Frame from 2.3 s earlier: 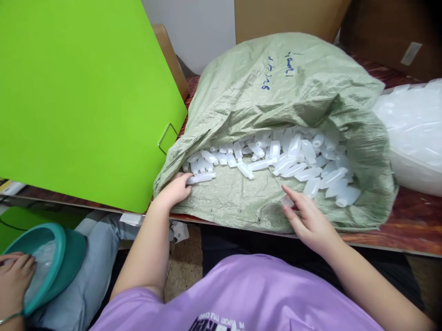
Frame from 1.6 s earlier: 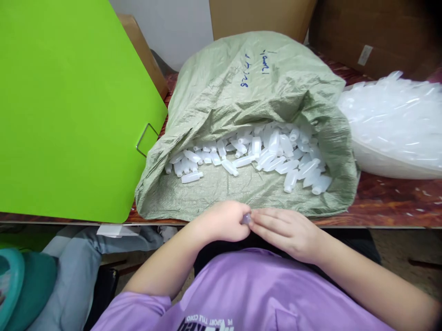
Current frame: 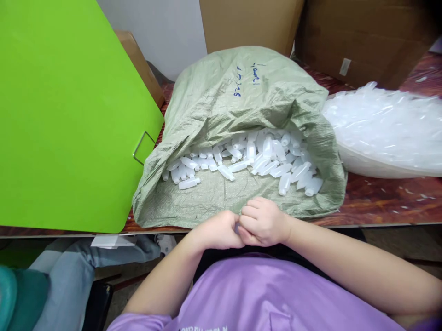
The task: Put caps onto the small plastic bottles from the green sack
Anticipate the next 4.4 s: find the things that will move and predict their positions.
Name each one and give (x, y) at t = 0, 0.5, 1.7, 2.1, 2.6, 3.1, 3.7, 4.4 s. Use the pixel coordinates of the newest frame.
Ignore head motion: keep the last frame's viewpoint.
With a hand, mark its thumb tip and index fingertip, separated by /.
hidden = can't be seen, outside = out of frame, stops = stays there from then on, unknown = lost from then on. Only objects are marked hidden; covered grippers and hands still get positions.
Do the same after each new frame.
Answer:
small white plastic bottle: (237, 226) hidden (237, 221) (239, 223) (240, 212) (243, 220) (246, 234) (252, 249)
small white plastic bottle: (189, 183) (194, 185) (223, 215) (227, 212) (223, 209) (228, 216) (235, 230) (247, 249)
small translucent cap: hidden hidden (241, 223) (245, 225) (250, 212) (253, 221) (252, 235) (257, 245)
left hand: (240, 242)/(235, 241) (193, 189)/(198, 180) (239, 232)/(241, 221) (242, 235)/(243, 230) (244, 224)/(243, 215) (246, 234)/(247, 224) (251, 251)/(246, 245) (260, 269)/(250, 254)
right hand: (239, 230)/(248, 228) (266, 159)/(266, 162) (258, 225)/(240, 226) (257, 233)/(243, 229) (251, 222)/(247, 210) (256, 227)/(251, 217) (251, 233)/(262, 238) (284, 162)/(280, 157)

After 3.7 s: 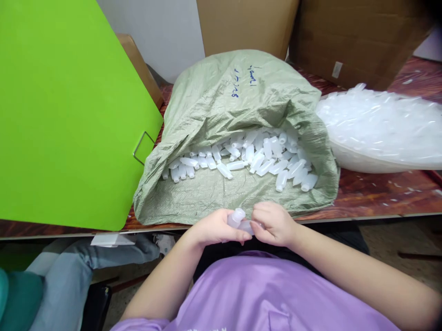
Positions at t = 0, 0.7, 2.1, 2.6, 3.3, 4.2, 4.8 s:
small white plastic bottle: (245, 226) (251, 243) hidden hidden hidden hidden hidden
small white plastic bottle: (235, 218) (246, 242) hidden hidden hidden hidden hidden
bunch of small white plastic bottles: hidden hidden (185, 173) (193, 175) (217, 186) (218, 187) (222, 202)
small translucent cap: (251, 228) (256, 240) hidden hidden hidden hidden hidden
small translucent cap: hidden hidden (268, 198) (265, 198) (265, 196) (249, 195) (237, 194)
left hand: (251, 242)/(245, 238) (259, 262)/(249, 249) (174, 172)/(197, 164) (186, 181)/(201, 167) (211, 195)/(219, 175) (215, 198)/(216, 190) (224, 213)/(227, 195)
right hand: (250, 225)/(260, 230) (281, 160)/(277, 155) (265, 202)/(264, 196) (262, 202)/(262, 197) (262, 199)/(260, 193) (247, 193)/(242, 184) (235, 203)/(232, 193)

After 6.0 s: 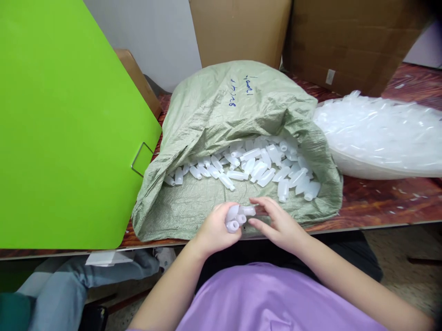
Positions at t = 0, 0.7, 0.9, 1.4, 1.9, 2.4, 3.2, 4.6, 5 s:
bunch of small white plastic bottles: (235, 217) (233, 210) (231, 207) (233, 209) stops
small translucent cap: (251, 211) (244, 203) (239, 198) (241, 199) (241, 201) (245, 204) (245, 203) (241, 200) (241, 199)
small translucent cap: hidden hidden hidden (267, 165) (244, 216) (248, 220) (247, 217) (245, 213) (245, 213)
left hand: (236, 228)/(240, 209) (233, 219)/(233, 201) (235, 217)/(230, 201) (235, 220)/(231, 200) (236, 224)/(230, 200) (237, 227)/(233, 201) (238, 227)/(234, 203) (237, 223)/(230, 200) (238, 223)/(230, 198)
right hand: (253, 217)/(249, 211) (270, 168)/(267, 169) (267, 169)/(262, 166) (264, 171)/(265, 167) (249, 219)/(239, 219) (245, 222)/(248, 225) (248, 218)/(249, 220) (263, 161)/(263, 165) (264, 160)/(263, 163)

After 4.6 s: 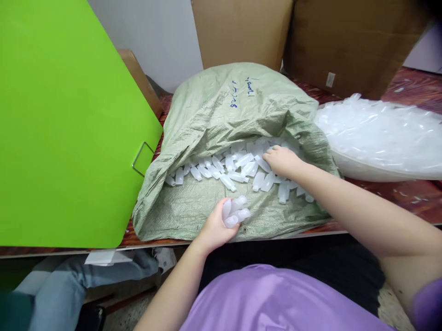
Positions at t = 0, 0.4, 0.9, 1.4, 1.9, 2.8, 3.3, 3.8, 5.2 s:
bunch of small white plastic bottles: (235, 211) (234, 212) (237, 212) (235, 215) (238, 213) (237, 212) (250, 215) (254, 213) (241, 194)
left hand: (238, 223)/(231, 200) (239, 223)/(231, 198) (241, 228)/(235, 200) (241, 228)/(237, 200) (242, 229)/(238, 202) (242, 228)/(239, 203) (238, 223)/(248, 208) (243, 219)/(249, 203) (239, 182)/(239, 181)
right hand: (265, 161)/(264, 165) (265, 161)/(264, 163) (243, 226)/(238, 223) (239, 225)/(237, 216) (241, 225)/(250, 220) (240, 231)/(240, 224) (269, 154)/(269, 157) unknown

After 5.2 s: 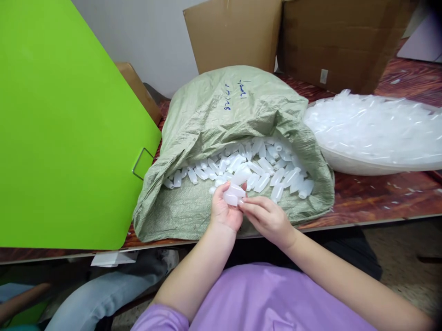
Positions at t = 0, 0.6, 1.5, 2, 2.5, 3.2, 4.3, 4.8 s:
bunch of small white plastic bottles: (233, 195) (233, 196) (236, 196) (234, 197) (234, 198) (227, 201) hidden hidden
left hand: (230, 184)/(231, 183) (228, 184)/(232, 184) (228, 183)/(232, 184) (228, 184)/(231, 185) (228, 186)/(233, 186) (222, 191)/(224, 191) unknown
right hand: (247, 214)/(240, 209) (247, 213)/(240, 205) (247, 211)/(247, 208) (243, 210)/(243, 209) (243, 210)/(245, 213) (233, 211)/(237, 223) outside unknown

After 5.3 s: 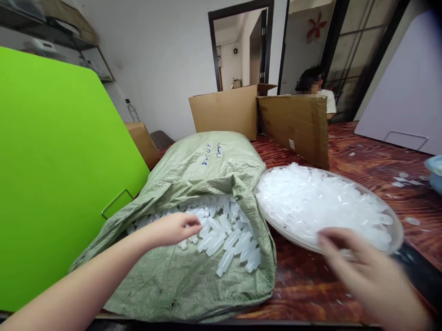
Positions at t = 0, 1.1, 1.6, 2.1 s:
green woven sack: (197, 211) (162, 207) (147, 207) (172, 211)

